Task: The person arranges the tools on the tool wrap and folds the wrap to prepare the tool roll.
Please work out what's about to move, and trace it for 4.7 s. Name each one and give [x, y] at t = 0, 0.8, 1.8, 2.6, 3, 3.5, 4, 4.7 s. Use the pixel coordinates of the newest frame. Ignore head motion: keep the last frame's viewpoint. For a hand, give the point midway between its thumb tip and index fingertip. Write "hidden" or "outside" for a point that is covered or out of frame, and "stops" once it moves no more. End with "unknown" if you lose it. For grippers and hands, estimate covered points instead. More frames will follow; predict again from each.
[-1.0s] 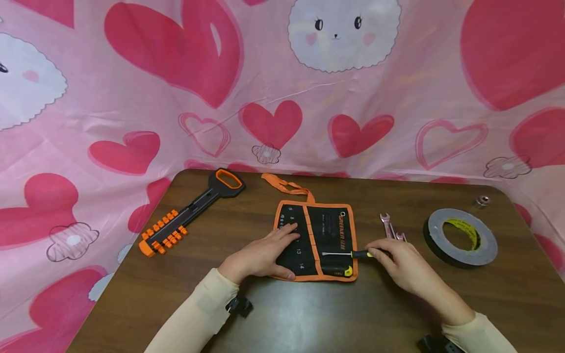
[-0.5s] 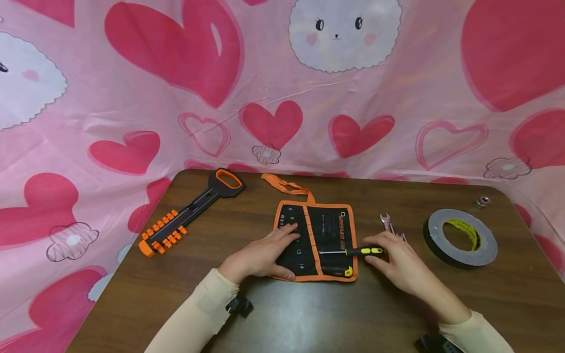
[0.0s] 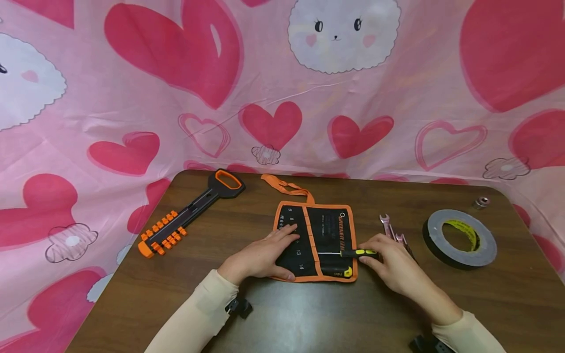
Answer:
black screwdriver with yellow accents: [348, 253] [338, 254] [326, 253] stops
right hand: [361, 257] [349, 258] [340, 257] [338, 255] stops

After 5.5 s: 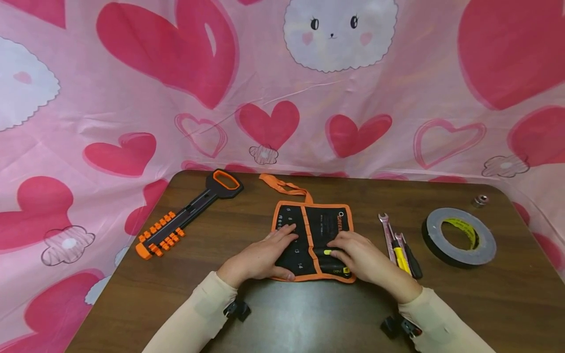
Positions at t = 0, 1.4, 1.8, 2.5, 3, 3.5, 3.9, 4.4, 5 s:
right hand: [330, 254] [333, 252] [340, 251] [372, 248] [390, 249] [389, 254] [390, 254] [388, 256] [387, 257]

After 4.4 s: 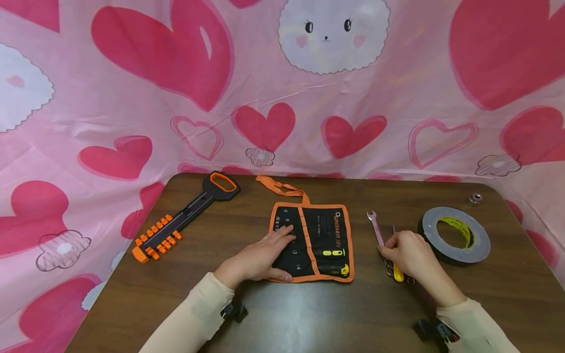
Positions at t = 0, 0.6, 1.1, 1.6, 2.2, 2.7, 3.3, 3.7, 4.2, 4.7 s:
large silver combination wrench: [380, 241] [379, 241] [377, 240] [379, 241] [378, 233] [373, 231] [366, 235] [363, 236] [356, 240] [348, 242]
right hand: [385, 256] [383, 256] [382, 256] [382, 254] [385, 244] [388, 240] [379, 239] [371, 247] [365, 250] [358, 248]

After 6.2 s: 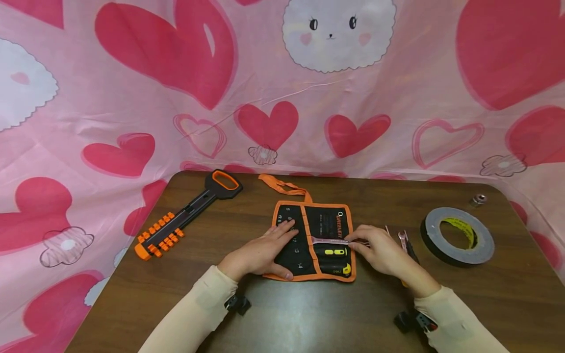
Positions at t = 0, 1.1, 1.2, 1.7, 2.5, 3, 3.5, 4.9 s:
large silver combination wrench: [336, 241] [336, 241] [336, 241] [332, 241] [324, 240] stops
right hand: [348, 245] [356, 247] [357, 248] [355, 248] [343, 245] [336, 244] [333, 243] [365, 244]

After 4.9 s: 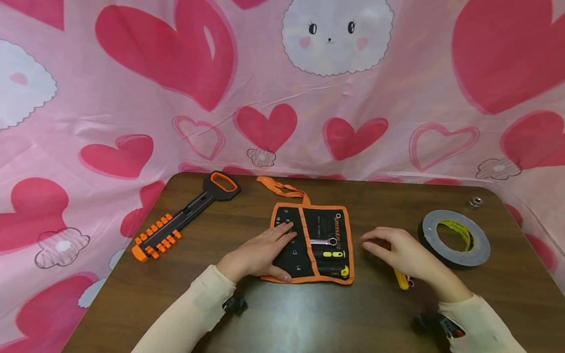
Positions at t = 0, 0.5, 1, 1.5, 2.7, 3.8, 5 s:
yellow-handled screwdriver: [400, 277] [400, 277] [400, 277] [400, 277] [395, 257] [392, 256] [384, 245]
right hand: [363, 246] [376, 249] [386, 254] [396, 263] [403, 272] [402, 272] [402, 259]

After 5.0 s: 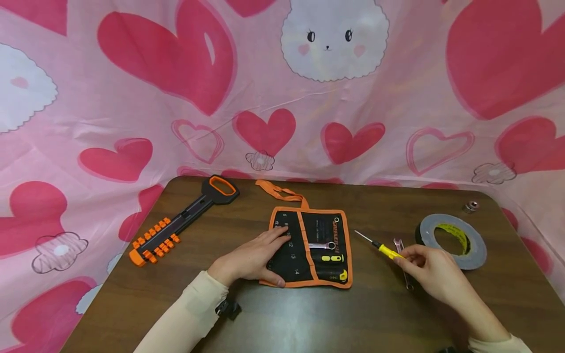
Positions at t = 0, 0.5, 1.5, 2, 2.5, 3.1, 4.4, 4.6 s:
yellow-handled screwdriver: [381, 248] [377, 245] [354, 237] [346, 234] [341, 234] [334, 235] [319, 235] [317, 235]
right hand: [400, 262] [398, 255] [373, 242] [363, 238] [357, 237] [350, 237] [335, 234] [332, 235]

